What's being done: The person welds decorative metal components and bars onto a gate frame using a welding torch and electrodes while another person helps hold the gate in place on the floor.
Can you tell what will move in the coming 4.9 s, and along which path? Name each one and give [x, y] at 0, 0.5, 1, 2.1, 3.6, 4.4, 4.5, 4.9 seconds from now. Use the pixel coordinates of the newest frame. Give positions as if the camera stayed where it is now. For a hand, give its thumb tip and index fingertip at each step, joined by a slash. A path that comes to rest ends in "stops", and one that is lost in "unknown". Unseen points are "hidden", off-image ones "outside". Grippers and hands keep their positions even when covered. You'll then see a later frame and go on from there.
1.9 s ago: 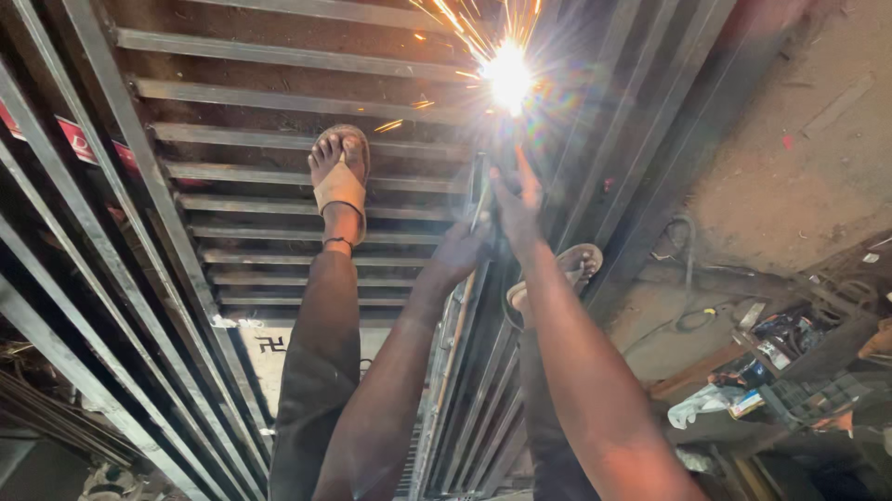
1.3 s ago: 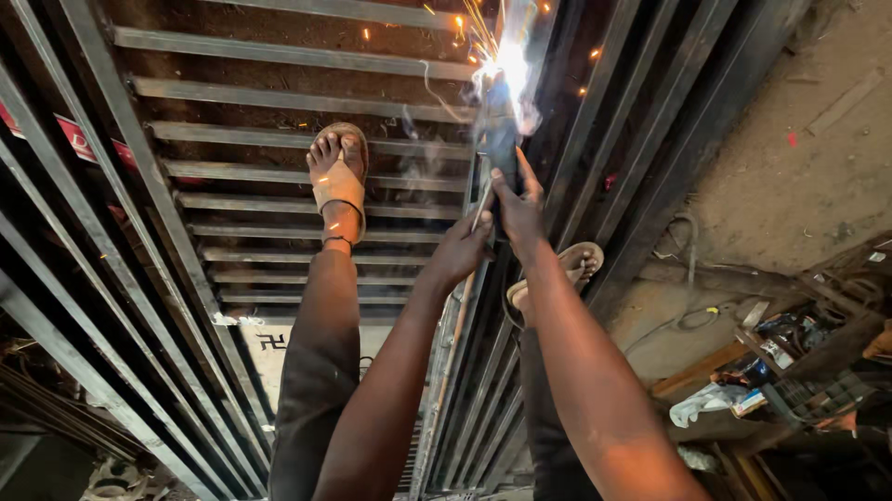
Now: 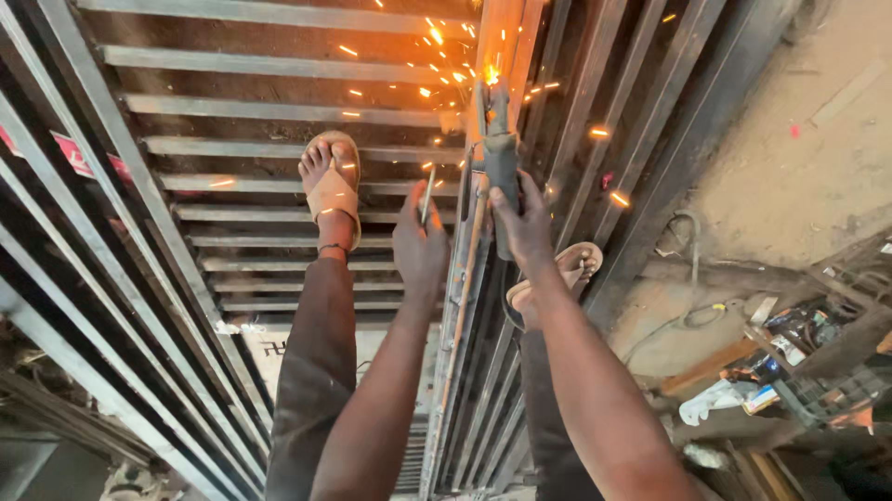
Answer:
welding electrode holder: [500, 164] [549, 194] [527, 206] [579, 238] [614, 270] [624, 282] [607, 278] [579, 274]
long welding electrode rod: [428, 195] [504, 246] [472, 201] [464, 251] [538, 188] stops
left hand: [430, 200]/[420, 180] [508, 251]/[514, 219] [466, 215]/[464, 223] [551, 212]/[539, 221] [500, 179]/[480, 157] [512, 169]/[476, 144] [518, 169]/[473, 132] [515, 171]/[486, 139]
right hand: [491, 188]/[503, 166] [516, 204]/[507, 212] [506, 217]/[505, 222] [568, 274]/[601, 247] [608, 312]/[587, 271] [617, 325]/[593, 287] [597, 318]/[581, 285] [567, 310]/[559, 287]

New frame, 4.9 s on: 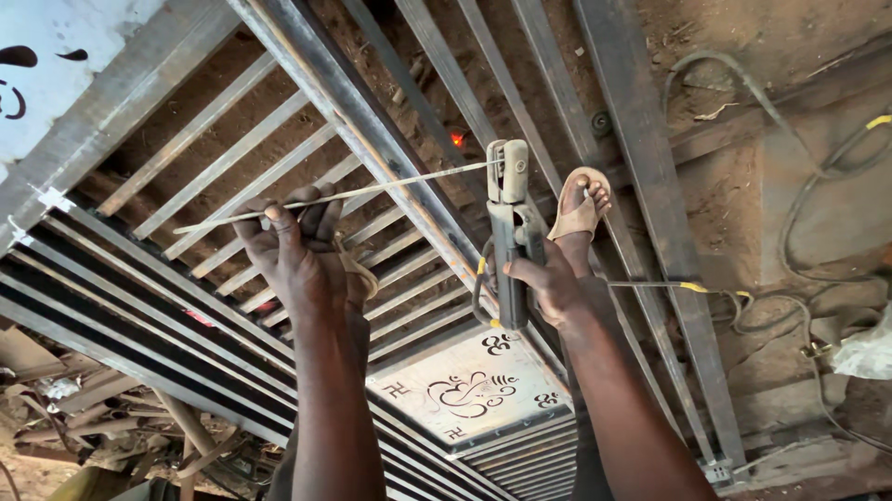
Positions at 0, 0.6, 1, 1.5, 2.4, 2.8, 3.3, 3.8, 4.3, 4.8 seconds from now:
welding electrode holder: [510, 227] [520, 231] [512, 234] [524, 200] [474, 183] [431, 194] [488, 197] [484, 203] [492, 201] [530, 179]
long welding electrode rod: [339, 196] [341, 195] [361, 192] [417, 100] [414, 107] [360, 103] [333, 146] [332, 166] [320, 171] [422, 74]
left hand: [274, 212]/[260, 197] [295, 204]/[290, 195] [325, 191]/[324, 188] [377, 194]/[374, 178] [459, 241]/[443, 206] [419, 276]/[413, 247] [415, 145]/[421, 123] [419, 156]/[425, 151] [402, 155]/[402, 154] [472, 220]/[466, 169]
right hand: [512, 269]/[501, 249] [514, 266]/[512, 253] [505, 267]/[500, 251] [522, 219]/[510, 221] [461, 203]/[473, 178] [401, 247]/[447, 200] [488, 245]/[481, 190] [477, 244]/[488, 211] [483, 243]/[492, 219] [494, 232]/[545, 175]

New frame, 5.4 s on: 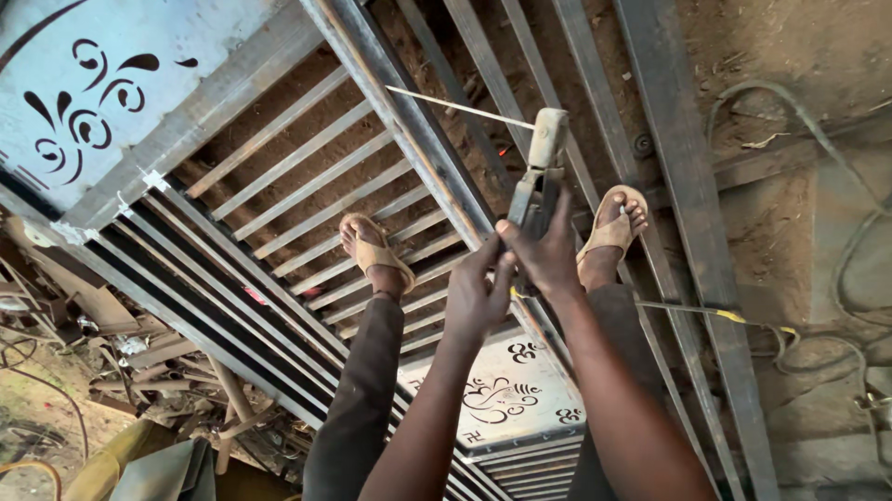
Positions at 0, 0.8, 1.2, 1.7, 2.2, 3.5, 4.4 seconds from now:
welding electrode holder: [535, 188] [490, 209] [554, 191] [524, 181] [517, 188] [530, 186] [531, 187]
long welding electrode rod: [463, 107] [421, 125] [495, 122] [466, 98] [441, 99] [468, 114] [471, 115]
left hand: [514, 257]/[504, 227] [499, 281]/[491, 252] [545, 239]/[530, 214] [506, 242]/[493, 215] [492, 254]/[487, 234] [516, 241]/[504, 236] [521, 242]/[505, 234]
right hand: [502, 223]/[548, 175] [472, 260]/[518, 188] [550, 212]/[547, 199] [503, 209]/[529, 174] [483, 228]/[520, 190] [512, 215]/[531, 180] [517, 214]/[532, 184]

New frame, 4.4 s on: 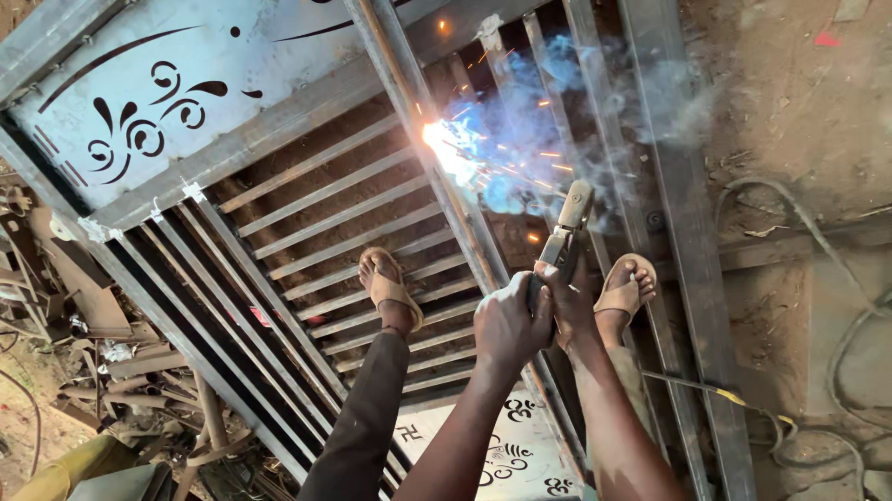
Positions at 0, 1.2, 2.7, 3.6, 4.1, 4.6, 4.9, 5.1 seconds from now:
right hand: [543, 265]/[558, 240] [541, 266]/[545, 268] [546, 268]/[549, 264] [541, 265]/[553, 245] [537, 260]/[537, 259] [540, 263]/[554, 237] [540, 263]/[541, 268] [542, 263]/[547, 253]

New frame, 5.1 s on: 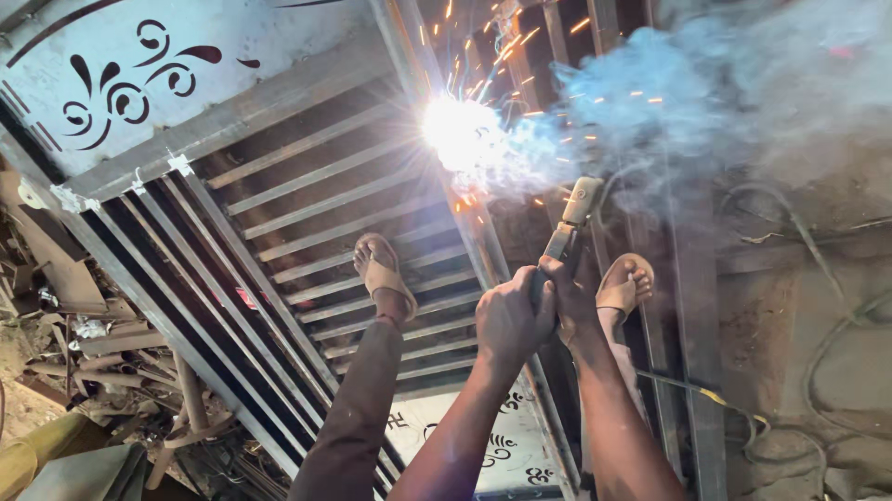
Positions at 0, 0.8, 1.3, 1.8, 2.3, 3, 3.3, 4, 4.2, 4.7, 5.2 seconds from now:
welding electrode holder: [563, 239] [566, 238] [569, 237] [570, 237] [404, 248] [366, 218] [365, 212] [355, 209] stops
long welding electrode rod: [523, 173] [523, 173] [524, 171] [522, 172] [375, 143] [339, 121] [348, 129] [343, 130] [338, 132] [344, 132] [340, 138]
left hand: [551, 284]/[536, 277] [560, 279]/[543, 277] [566, 276]/[551, 262] [567, 274]/[553, 264] [413, 284]/[419, 260] [381, 258]/[399, 241] [382, 253]/[406, 241] [371, 255]/[393, 238] stops
right hand: [548, 260]/[552, 250] [556, 253]/[551, 255] [564, 252]/[559, 254] [567, 251]/[560, 257] [409, 278]/[421, 232] [372, 247]/[374, 202] [375, 239]/[375, 200] [359, 235]/[368, 202] [355, 234]/[363, 203] [362, 235]/[370, 206] [354, 235]/[366, 204]

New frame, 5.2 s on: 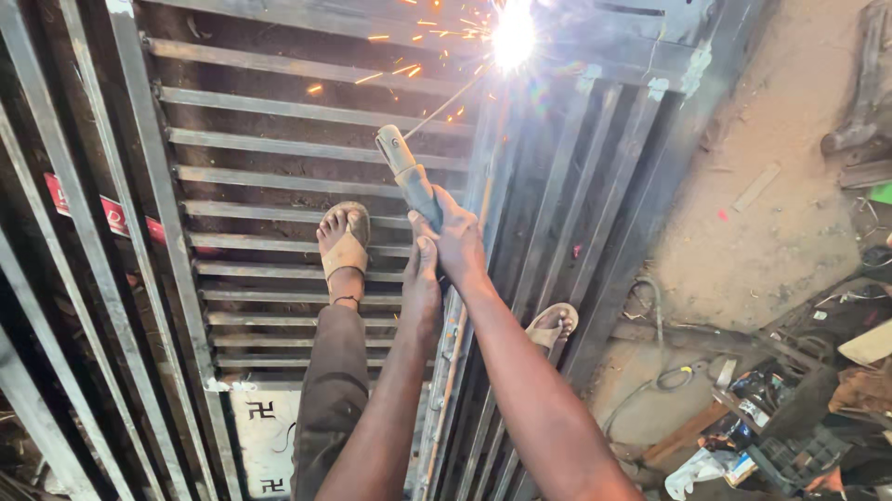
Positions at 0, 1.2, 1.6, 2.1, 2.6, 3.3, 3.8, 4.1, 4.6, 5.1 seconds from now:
welding electrode holder: [413, 185] [408, 180] [406, 178] [407, 175] [407, 169] [432, 158] [580, 174] [636, 129] [641, 95] [617, 127]
long welding electrode rod: [445, 106] [444, 100] [443, 100] [445, 98] [447, 95] [467, 77] [594, 50] [622, 8] outside [593, 26]
left hand: [422, 236]/[422, 221] [410, 232]/[415, 218] [410, 231]/[417, 220] [410, 229]/[420, 222] [412, 228]/[418, 221] [444, 245]/[438, 221] [527, 212]/[525, 170] [622, 180]/[609, 142] [640, 127]/[626, 91] [620, 142]/[601, 122]
right hand: [411, 212]/[430, 184] [408, 210]/[425, 181] [407, 207]/[425, 179] [406, 203]/[425, 177] [421, 202]/[426, 178] [423, 192]/[454, 164] [586, 210]/[569, 192] [593, 169]/[591, 159] [606, 107]/[596, 109] [579, 147]/[566, 150]

